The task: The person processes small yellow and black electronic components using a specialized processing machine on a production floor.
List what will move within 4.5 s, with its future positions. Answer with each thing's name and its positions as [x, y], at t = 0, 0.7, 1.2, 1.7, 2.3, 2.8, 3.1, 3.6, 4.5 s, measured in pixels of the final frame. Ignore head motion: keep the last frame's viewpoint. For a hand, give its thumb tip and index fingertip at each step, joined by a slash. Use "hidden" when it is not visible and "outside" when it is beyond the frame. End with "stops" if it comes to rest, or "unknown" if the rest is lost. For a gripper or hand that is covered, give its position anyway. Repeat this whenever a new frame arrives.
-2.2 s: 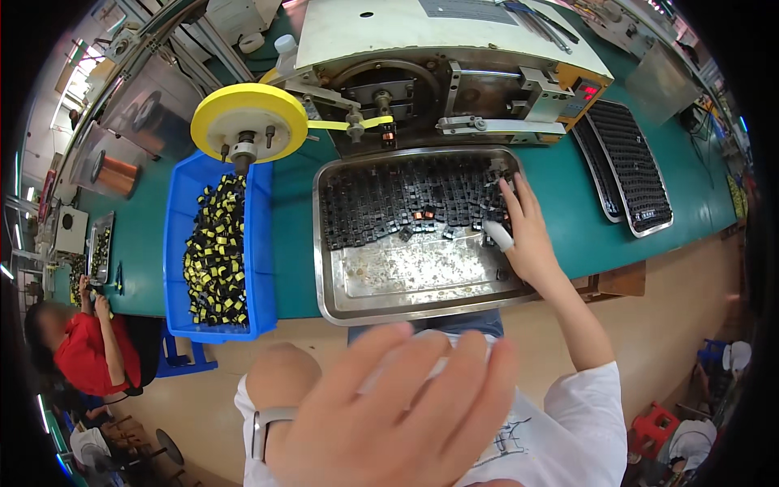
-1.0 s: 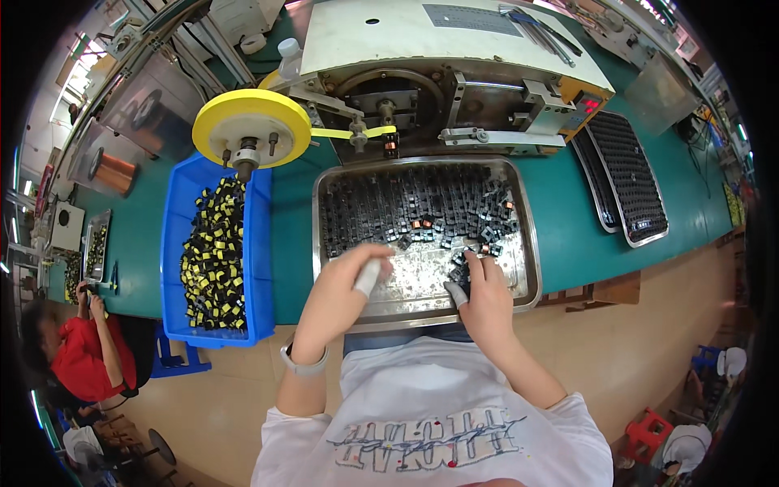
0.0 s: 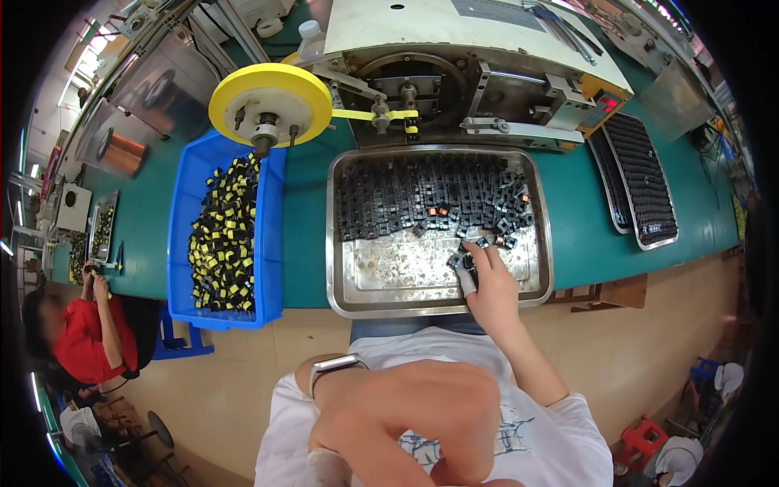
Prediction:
small black component with yellow tape: [411, 128] [411, 128] [391, 176] [382, 177] [377, 177] [418, 155] [409, 171] [382, 166] [401, 168]
small black coil component: hidden hidden [439, 172] [412, 141] [410, 133] [408, 126] [400, 161] [377, 157] hidden
small black coil component: hidden hidden hidden hidden [418, 165] [446, 175] [439, 155] [411, 139] [412, 131]
left hand: outside [386, 163]/[398, 168] [385, 170]/[391, 170] [374, 175]/[380, 172] [367, 167]/[378, 164] [398, 132]/[419, 133] [398, 147]/[410, 150] [370, 154]/[378, 149] [393, 144]/[402, 140]
right hand: [465, 272]/[469, 247] [452, 276]/[453, 262] [448, 194]/[450, 174] [434, 167]/[421, 141] [418, 173]/[425, 159] [460, 172]/[449, 173] [450, 157]/[446, 157] [411, 149]/[415, 147] [456, 163]/[444, 165]

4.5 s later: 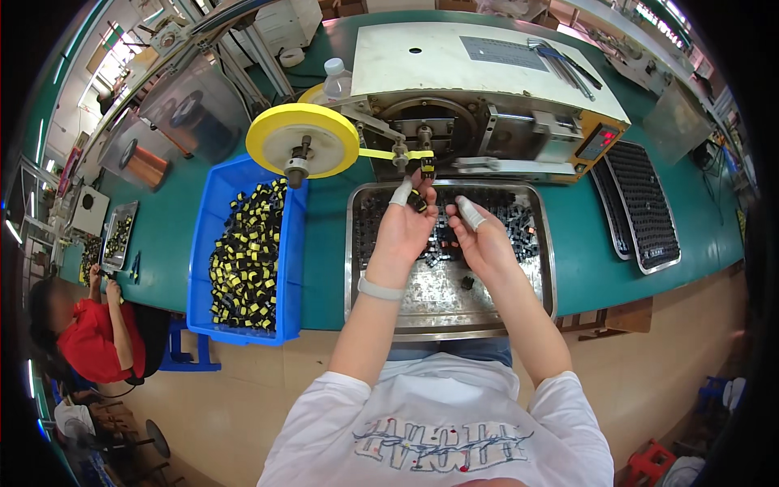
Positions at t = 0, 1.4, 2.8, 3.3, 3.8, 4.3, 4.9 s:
small black component with yellow tape: [416, 202] [389, 213] [406, 208] [403, 208] [419, 200] [423, 213] [391, 208]
small black coil component: hidden hidden [427, 173] [421, 170] [414, 168] [419, 197] hidden
small black coil component: hidden hidden hidden hidden hidden [531, 240] [425, 174]
left hand: [410, 180]/[418, 175] [374, 185]/[383, 181] [395, 193]/[405, 183] [392, 186]/[402, 182] [405, 172]/[424, 172] [410, 187]/[425, 192] [373, 188]/[387, 189]
right hand: [467, 198]/[455, 199] [422, 247]/[423, 229] [417, 181]/[430, 179] [488, 232]/[492, 208] [539, 265]/[531, 234] [526, 270]/[529, 255] [437, 197]/[430, 180]

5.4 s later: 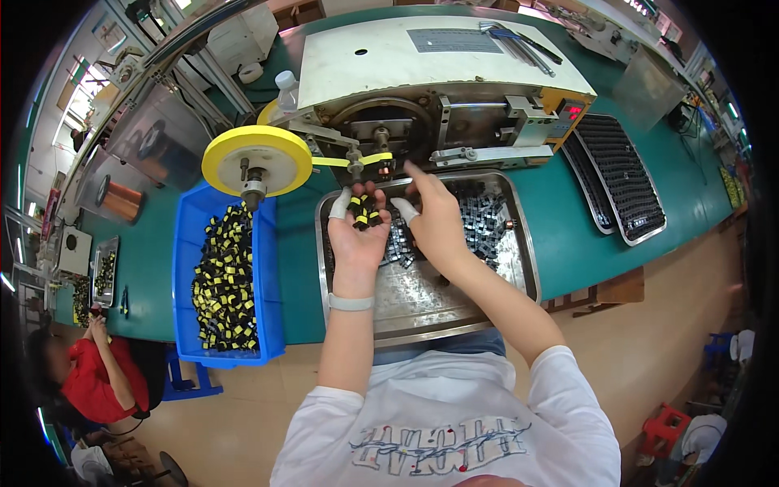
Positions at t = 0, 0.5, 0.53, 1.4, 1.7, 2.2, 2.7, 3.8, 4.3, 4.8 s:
small black component with yellow tape: [364, 212] [387, 206] [389, 205] [365, 216] [367, 215] [383, 211] [394, 217] [204, 320] hidden hidden
small black coil component: hidden [430, 205] [430, 202] [386, 169] [384, 171] [384, 171] [392, 194] hidden hidden hidden
left hand: [343, 190]/[357, 188] [371, 179]/[391, 175] [372, 177]/[392, 173] [346, 190]/[360, 193] [354, 191]/[364, 192] [366, 184]/[387, 185] [382, 193]/[398, 192] [184, 309]/[188, 298] [206, 311]/[198, 302] [298, 278]/[299, 269]
right hand: [408, 203]/[405, 180] [434, 215]/[434, 202] [435, 213]/[436, 200] [388, 183]/[388, 171] [402, 202]/[403, 187] [486, 259]/[483, 240] [472, 225]/[464, 212] [396, 169]/[384, 168] [504, 218]/[493, 209] [507, 252]/[508, 237]

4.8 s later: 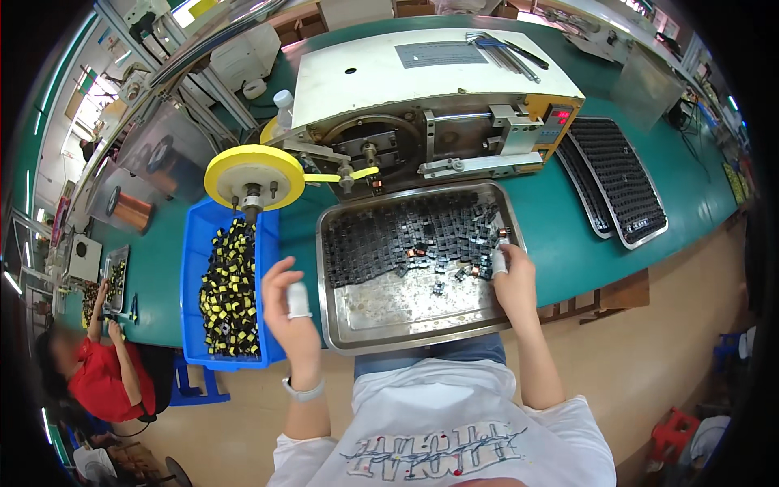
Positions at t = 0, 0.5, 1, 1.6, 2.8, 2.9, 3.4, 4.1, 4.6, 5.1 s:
small black component with yellow tape: [376, 184] [376, 184] [376, 184] [367, 210] [388, 205] [391, 202] [376, 217] [365, 217] [371, 227] [390, 211]
small black coil component: hidden hidden hidden [385, 193] [376, 182] [380, 185] [368, 209] hidden hidden hidden
small black coil component: hidden hidden hidden hidden hidden hidden [406, 206] [381, 181] stops
left hand: [297, 286]/[298, 277] [362, 263]/[368, 257] [367, 188]/[376, 185] [358, 203]/[368, 201] [365, 188]/[383, 185] [368, 185]/[387, 183] [360, 204]/[370, 203] [349, 206]/[357, 205] [356, 204]/[364, 205] [371, 188]/[389, 182]
right hand: [503, 260]/[505, 245] [488, 251]/[490, 240] [484, 236]/[491, 239] [391, 199]/[394, 201] [481, 279]/[489, 253] [483, 279]/[489, 260] [409, 224]/[414, 205] [381, 202]/[382, 185] [410, 238]/[409, 230] [428, 232]/[427, 231]

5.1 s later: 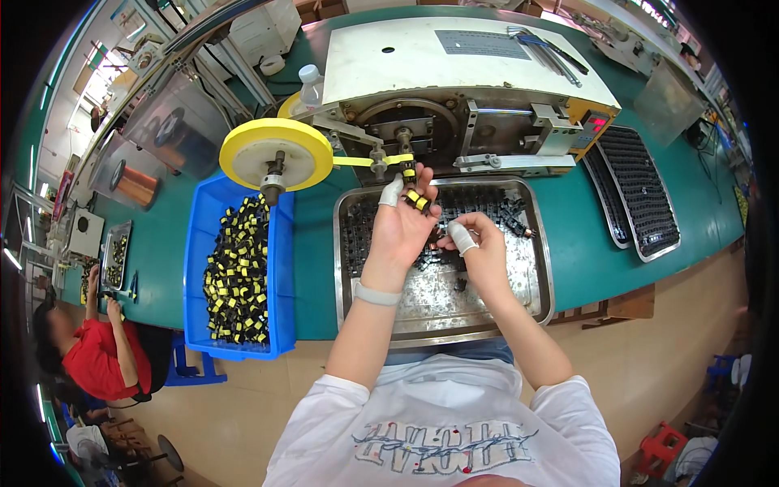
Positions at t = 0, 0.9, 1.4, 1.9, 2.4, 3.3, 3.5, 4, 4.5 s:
small black component with yellow tape: [417, 201] [385, 211] [386, 212] [385, 214] [384, 215] [415, 211] [399, 207] [381, 207] [380, 212]
small black coil component: [409, 174] [376, 196] [377, 199] [377, 201] hidden hidden hidden hidden hidden
small black coil component: hidden [426, 208] [422, 188] [409, 171] [409, 180] [410, 195] hidden hidden hidden
small black coil component: hidden hidden hidden hidden hidden [492, 214] [436, 196] [410, 177] [411, 182]
left hand: [399, 175]/[418, 170] [368, 195]/[379, 187] [371, 198]/[381, 190] [369, 199]/[381, 191] [370, 194]/[378, 188] [398, 193]/[418, 191] [383, 193]/[399, 187] [363, 191]/[373, 191] [362, 191]/[372, 196]
right hand: [453, 226]/[452, 224] [424, 222]/[424, 198] [423, 206]/[424, 189] [415, 201]/[408, 180] [487, 229]/[487, 205] [493, 225]/[503, 213] [431, 210]/[443, 199] [401, 191]/[412, 184] [425, 192]/[415, 198]

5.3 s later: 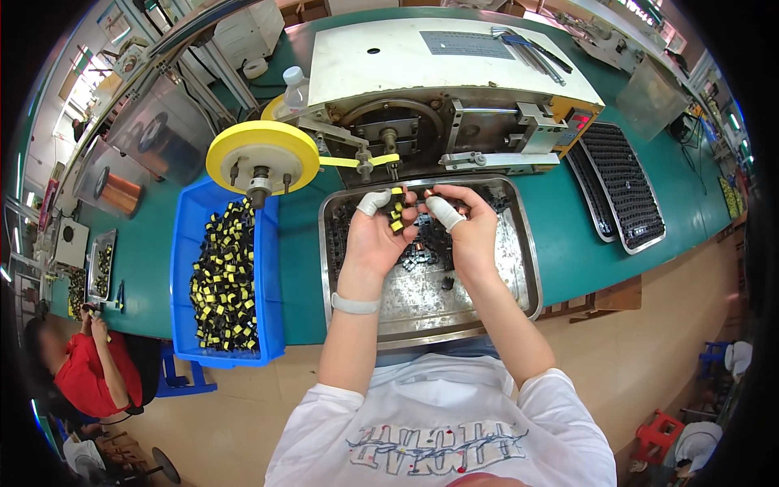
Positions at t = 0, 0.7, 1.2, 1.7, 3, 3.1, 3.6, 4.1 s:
small black component with yellow tape: [396, 212] [372, 215] [380, 214] [397, 214] [378, 213] [380, 212] [400, 205] [381, 216]
small black coil component: [428, 194] [397, 170] [392, 173] [396, 195] hidden hidden hidden hidden
small black coil component: hidden hidden [413, 203] [440, 196] hidden hidden [392, 175] [375, 202]
left hand: [384, 191]/[400, 186] [356, 192]/[365, 194] [365, 189]/[378, 187] [386, 191]/[401, 188] [363, 187]/[374, 184] [361, 186]/[379, 179] [382, 177]/[400, 173] [367, 197]/[377, 196]
right hand: [433, 202]/[434, 188] [392, 191]/[397, 169] [423, 211]/[419, 193] [442, 208]/[444, 192] [462, 219]/[471, 208] [492, 224]/[502, 217] [487, 220]/[491, 223] [445, 214]/[443, 207]

